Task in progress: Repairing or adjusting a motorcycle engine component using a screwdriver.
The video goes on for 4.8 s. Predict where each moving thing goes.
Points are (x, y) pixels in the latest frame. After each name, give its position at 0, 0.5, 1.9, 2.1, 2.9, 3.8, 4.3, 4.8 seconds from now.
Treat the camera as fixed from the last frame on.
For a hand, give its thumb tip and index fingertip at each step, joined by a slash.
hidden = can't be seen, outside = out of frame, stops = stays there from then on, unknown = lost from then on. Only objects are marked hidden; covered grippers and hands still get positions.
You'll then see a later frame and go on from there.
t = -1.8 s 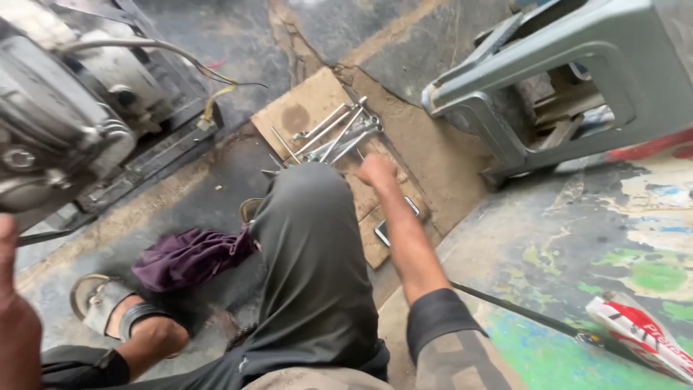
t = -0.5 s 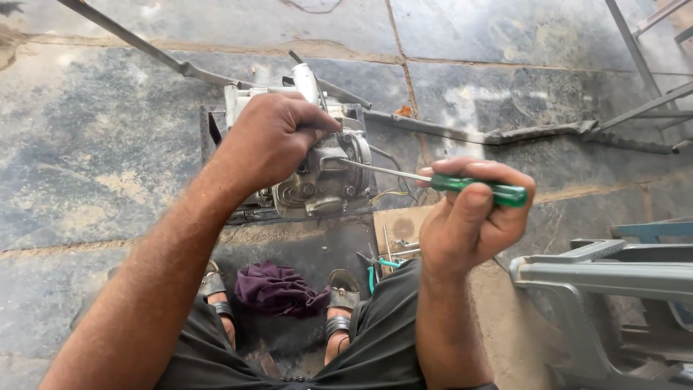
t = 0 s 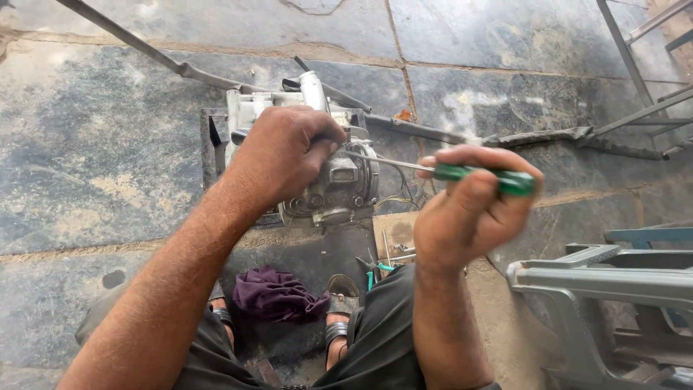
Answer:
green-handled screwdriver: (437, 170) (431, 162) (446, 131) (444, 129) (440, 119) (428, 121) stops
left hand: (331, 140)/(337, 139) (326, 141)/(326, 137) (324, 149)/(326, 144) stops
right hand: (490, 191)/(487, 162) (357, 147)/(357, 145) (380, 130)/(387, 122) (375, 130)/(382, 119) (366, 129)/(371, 125) (358, 132)/(361, 128) (364, 131)/(367, 126) (364, 132)/(367, 126)

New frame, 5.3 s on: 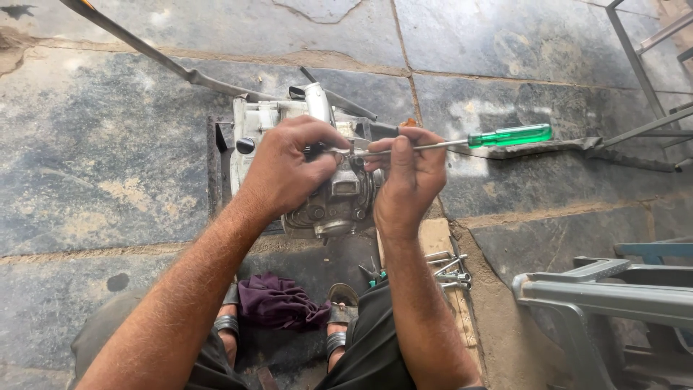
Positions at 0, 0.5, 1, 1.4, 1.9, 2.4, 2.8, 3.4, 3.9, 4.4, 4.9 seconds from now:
green-handled screwdriver: (457, 143) (447, 149) (442, 142) (442, 137) (444, 136) (434, 126) (438, 129) (438, 133) (455, 136) (444, 133) (441, 141)
left hand: (328, 158)/(335, 153) (337, 167)/(349, 152) (333, 164)/(341, 152) (334, 162)/(335, 157) (333, 164)/(334, 159) (333, 165)/(335, 161) (331, 165)/(336, 159) (333, 163)/(337, 158) (336, 163)/(341, 153) (345, 147)/(343, 134) (344, 167)/(345, 160)
right hand: (402, 138)/(404, 130) (383, 148)/(386, 135) (378, 146)/(381, 133) (376, 145)/(379, 135) (380, 143)/(381, 136) (366, 142)/(367, 137) (373, 143)/(373, 138) (376, 146)/(378, 138) (395, 138)/(397, 131) (382, 146)/(382, 136) (377, 146)/(379, 138)

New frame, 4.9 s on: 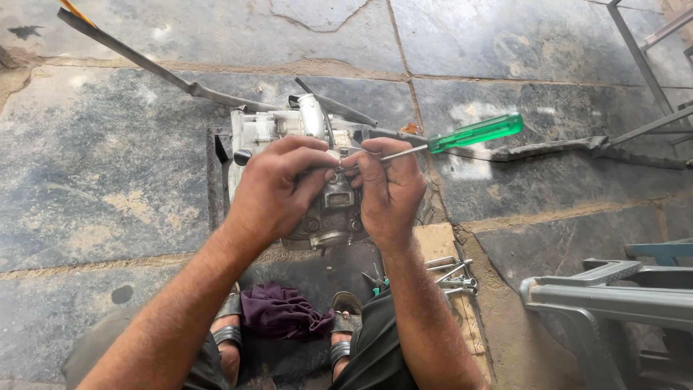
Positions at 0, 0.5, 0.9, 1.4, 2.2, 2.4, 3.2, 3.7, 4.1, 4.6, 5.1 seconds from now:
green-handled screwdriver: (429, 146) (427, 134) (419, 121) (418, 121) (415, 132) (414, 131) (402, 140) (448, 145) (443, 159) (434, 147) (426, 132)
left hand: (332, 176)/(333, 169) (327, 176)/(330, 155) (327, 181)/(329, 153) (327, 178)/(329, 152) (320, 180)/(332, 149) (321, 179)/(330, 149) (329, 175)/(333, 156) (324, 182)/(343, 173) (330, 186)/(340, 182) (322, 168)/(331, 161) (317, 174)/(324, 147)
right hand: (364, 154)/(367, 145) (365, 153)/(366, 138) (359, 147)/(362, 136) (355, 150)/(355, 141) (357, 154)/(358, 139) (356, 154)/(357, 140) (351, 156)/(351, 149) (389, 151)/(388, 140) (386, 155)/(386, 142) (371, 155)/(373, 140) (361, 151)/(363, 136)

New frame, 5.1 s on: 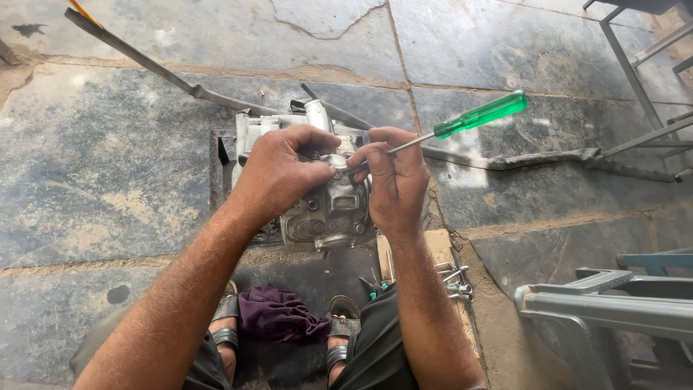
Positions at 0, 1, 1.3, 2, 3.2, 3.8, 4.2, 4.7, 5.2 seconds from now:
green-handled screwdriver: (435, 133) (417, 127) (420, 134) (408, 131) (418, 138) (426, 138) (425, 144) (421, 149) (446, 158)
left hand: (327, 171)/(334, 146) (333, 177)/(332, 149) (331, 176)/(328, 140) (336, 177)/(327, 141) (335, 181)/(329, 142) (330, 178)/(328, 141) (349, 173)/(330, 143) (335, 177)/(334, 149) (330, 180)/(346, 174)
right hand: (372, 150)/(373, 136) (364, 150)/(364, 135) (362, 153)/(362, 138) (361, 157)/(359, 146) (363, 160)/(362, 152) (371, 156)/(368, 153) (365, 159)/(362, 154) (370, 160)/(366, 155) (405, 154)/(393, 146)

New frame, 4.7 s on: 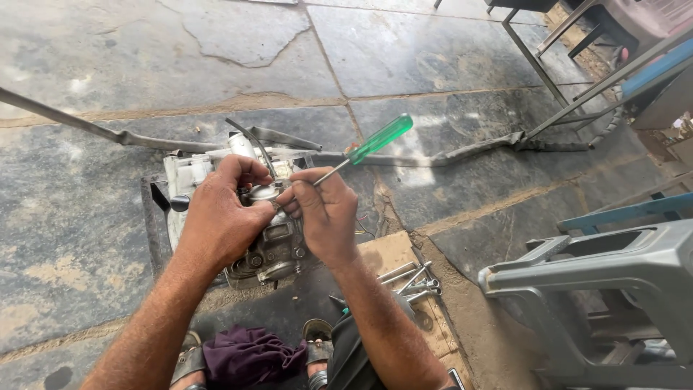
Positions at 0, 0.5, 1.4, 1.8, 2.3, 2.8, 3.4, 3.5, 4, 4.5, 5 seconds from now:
green-handled screwdriver: (345, 164) (371, 168) (365, 166) (363, 171) (354, 166) (355, 172) (361, 167) (362, 170) (360, 173) (359, 183) (362, 173)
left hand: (267, 204)/(262, 176) (262, 208)/(278, 198) (265, 212)/(273, 207) (264, 213)/(263, 213) (257, 206)/(252, 180) (270, 207)/(257, 192) (267, 205)/(262, 188) stops
right hand: (298, 181)/(294, 177) (332, 171)/(320, 164) (309, 187)/(308, 167) (307, 190)/(305, 170) (299, 193)/(299, 173) (300, 194)/(300, 188) stops

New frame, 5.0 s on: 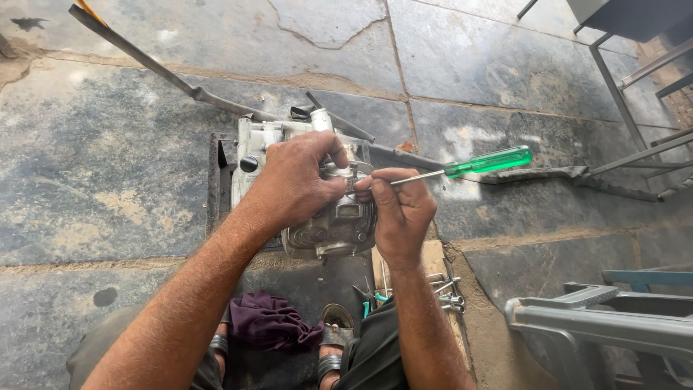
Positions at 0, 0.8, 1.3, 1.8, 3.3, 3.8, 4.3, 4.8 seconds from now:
green-handled screwdriver: (444, 172) (450, 167) (442, 149) (433, 139) (463, 157) (469, 164) (485, 175) (441, 175)
left hand: (341, 183)/(336, 167) (337, 180)/(334, 164) (338, 183)/(335, 166) (339, 184)/(335, 168) (496, 314)/(501, 290) unknown
right hand: (378, 180)/(376, 175) (387, 176)/(386, 168) (382, 166)/(379, 153) (377, 163)/(372, 156) (422, 162)/(418, 153) (430, 161)/(426, 154) (432, 159)/(436, 153) (392, 162)/(384, 160)

